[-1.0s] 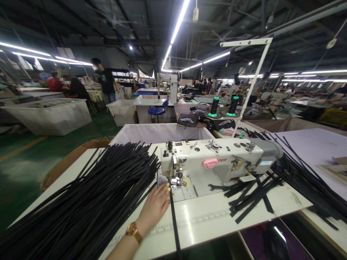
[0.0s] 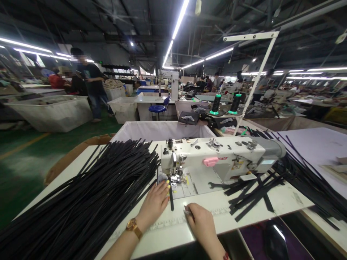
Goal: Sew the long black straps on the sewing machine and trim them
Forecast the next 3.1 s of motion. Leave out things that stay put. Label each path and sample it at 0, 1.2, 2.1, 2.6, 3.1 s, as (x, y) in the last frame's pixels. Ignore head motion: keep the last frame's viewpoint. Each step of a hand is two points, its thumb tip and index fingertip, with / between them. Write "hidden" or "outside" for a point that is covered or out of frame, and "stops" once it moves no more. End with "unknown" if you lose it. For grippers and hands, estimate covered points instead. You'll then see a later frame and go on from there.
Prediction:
long black strap: (172, 198) (170, 181) (167, 177) (166, 178) (167, 180)
left hand: (168, 196)/(170, 187) (167, 195)/(171, 186) (165, 170)/(168, 170) (165, 174)/(166, 173) (163, 182)/(165, 183)

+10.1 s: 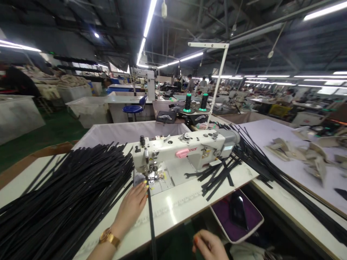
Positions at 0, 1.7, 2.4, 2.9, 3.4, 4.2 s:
long black strap: (151, 220) (145, 180) hidden hidden hidden hidden
orange thread snips: hidden hidden (151, 211) (151, 194) stops

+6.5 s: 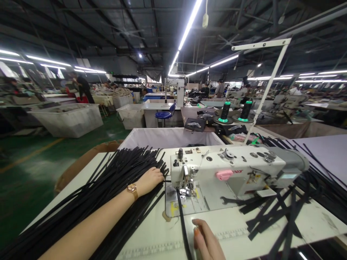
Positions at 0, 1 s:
long black strap: (166, 181) (159, 190)
left hand: (163, 179)/(162, 182) (160, 187)/(159, 193)

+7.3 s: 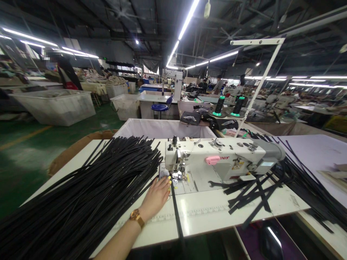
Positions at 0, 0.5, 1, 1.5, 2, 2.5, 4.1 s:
long black strap: (177, 218) (176, 217) (175, 216) (173, 197) (172, 185) (172, 177) (168, 176)
orange thread snips: hidden hidden (192, 231) (189, 206) stops
left hand: (168, 190)/(172, 183) (169, 190)/(172, 183) (168, 190)/(172, 183) (168, 190)/(172, 183) (168, 190)/(172, 183) (168, 190)/(172, 183) (165, 176)/(163, 177)

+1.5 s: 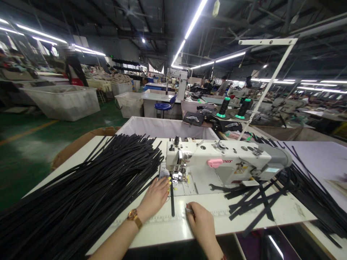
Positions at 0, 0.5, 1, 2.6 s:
long black strap: (172, 199) (172, 186) (172, 178) (168, 177)
left hand: (168, 191)/(172, 184) (168, 191)/(172, 184) (168, 190)/(173, 184) (165, 176)/(163, 177)

